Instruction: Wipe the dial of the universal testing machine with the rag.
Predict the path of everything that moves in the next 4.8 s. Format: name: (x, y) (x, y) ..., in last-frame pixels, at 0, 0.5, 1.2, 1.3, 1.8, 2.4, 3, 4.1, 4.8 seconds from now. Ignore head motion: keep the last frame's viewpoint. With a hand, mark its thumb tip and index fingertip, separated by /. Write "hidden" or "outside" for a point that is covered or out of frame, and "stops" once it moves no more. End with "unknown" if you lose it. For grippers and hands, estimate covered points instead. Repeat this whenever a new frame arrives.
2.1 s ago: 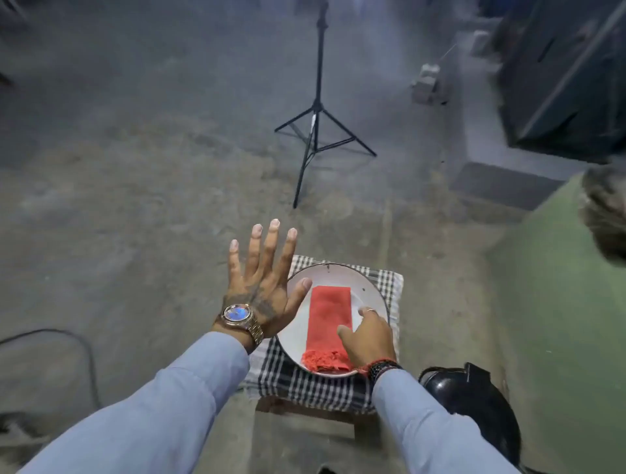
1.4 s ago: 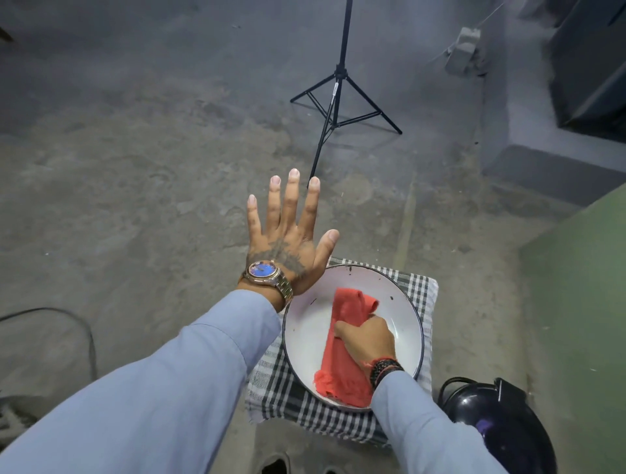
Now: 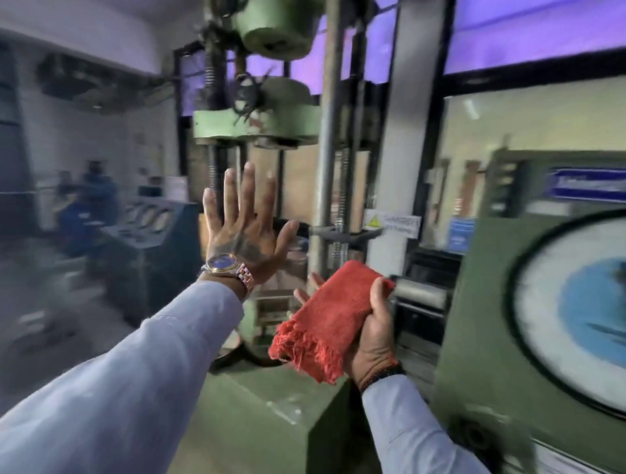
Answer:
red rag: (332, 321) outside outside outside outside outside outside outside (606, 235)
left hand: (305, 220)/(279, 172) outside outside/(621, 221) outside/(615, 220) (611, 272)/(573, 233) (619, 274)/(577, 230) (620, 280)/(573, 238) (585, 287)/(536, 246) (585, 292)/(532, 253)
right hand: (381, 278)/(329, 280) outside outside outside (617, 249)/outside outside outside (579, 238)/(578, 214) (556, 247)/(551, 227)

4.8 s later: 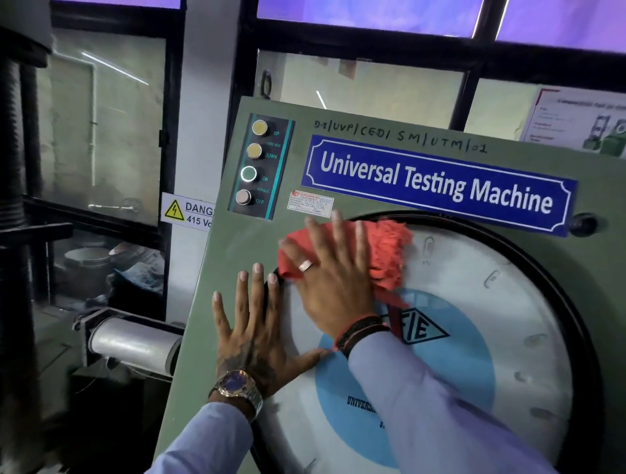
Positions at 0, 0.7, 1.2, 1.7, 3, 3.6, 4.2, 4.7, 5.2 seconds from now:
red rag: (354, 254) (532, 280) (563, 315) (570, 315) (576, 382) (567, 402) (575, 358) (539, 347) (462, 312)
left hand: (328, 349)/(270, 278) (402, 319)/(367, 238) (441, 323)/(415, 240) (463, 322)/(436, 235) (462, 320)/(438, 238) (405, 263)/(385, 209) (393, 268)/(371, 213) (383, 280)/(367, 217) (317, 255)/(338, 215)
right hand: (298, 271)/(291, 236) (471, 251)/(506, 219) (492, 268)/(535, 234) (496, 272)/(532, 235) (582, 341)/(578, 316) (596, 295)/(581, 297) (515, 279)/(524, 279) (509, 292)/(502, 256) (445, 264)/(445, 228)

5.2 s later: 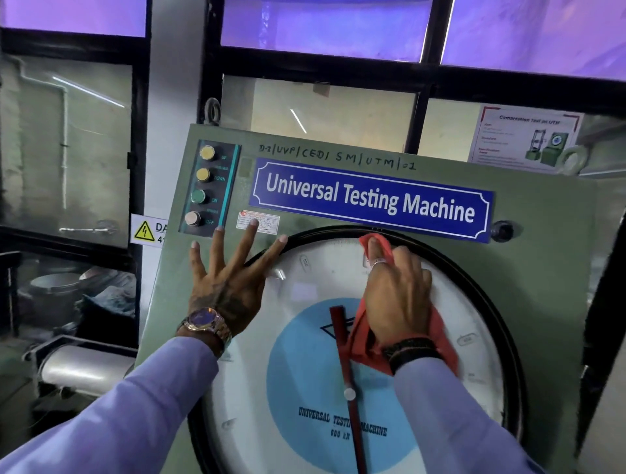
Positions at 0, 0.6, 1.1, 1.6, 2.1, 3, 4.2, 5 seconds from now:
red rag: (396, 318) (351, 315) (345, 318) (300, 329) (279, 354) (242, 379) outside outside
left hand: (262, 272)/(279, 233) (259, 264)/(277, 228) (245, 274)/(251, 237) (223, 288)/(223, 250) (218, 300)/(229, 266) (198, 336)/(210, 284) (196, 397)/(193, 322) (214, 428)/(240, 352)
right hand: (379, 273)/(379, 240) (352, 272)/(351, 241) (348, 275)/(343, 238) (303, 287)/(297, 249) (286, 302)/(275, 264) (248, 334)/(235, 294) outside/(211, 435) outside

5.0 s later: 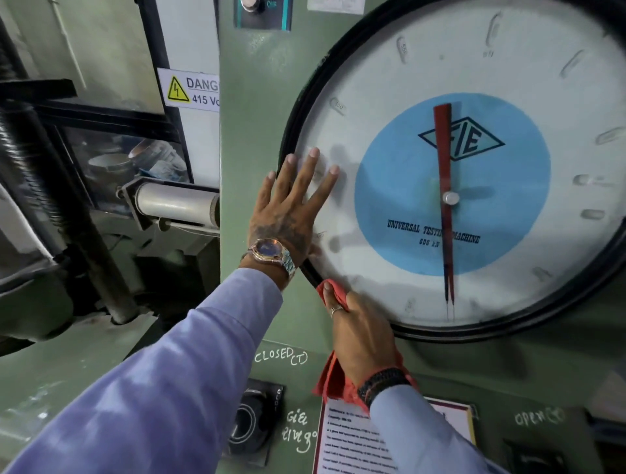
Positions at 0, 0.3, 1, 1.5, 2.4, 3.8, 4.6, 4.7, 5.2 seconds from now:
red rag: (342, 357) (340, 372) (383, 403) (406, 416) (438, 403) (597, 328) outside outside (625, 204)
left hand: (308, 237)/(331, 162) (354, 284)/(377, 194) (366, 289)/(385, 199) (359, 293)/(380, 200) (433, 262)/(464, 226) (485, 264)/(559, 170) (500, 225)/(535, 114) (508, 216)/(534, 103) (507, 199)/(531, 89)
right hand: (351, 320)/(331, 281) (348, 323)/(333, 290) (387, 351)/(384, 317) (419, 354)/(415, 331) (471, 347)/(474, 334) (615, 289)/(622, 245) outside outside outside

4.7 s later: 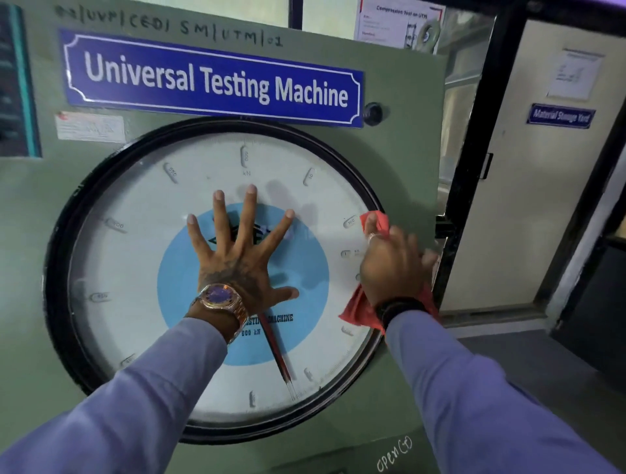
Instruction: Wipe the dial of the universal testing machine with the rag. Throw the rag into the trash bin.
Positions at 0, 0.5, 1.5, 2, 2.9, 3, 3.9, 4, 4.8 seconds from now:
red rag: (377, 288) (368, 270) (336, 205) (264, 199) (130, 232) (69, 262) hidden hidden hidden
left hand: (299, 296)/(285, 209) (291, 284)/(277, 201) (230, 262)/(207, 181) (200, 266)/(172, 183) outside outside unknown
right hand: (385, 257)/(377, 224) (380, 239)/(367, 200) (296, 172)/(273, 133) (241, 164)/(212, 119) (116, 164)/(134, 138) (18, 179)/(52, 191) unknown

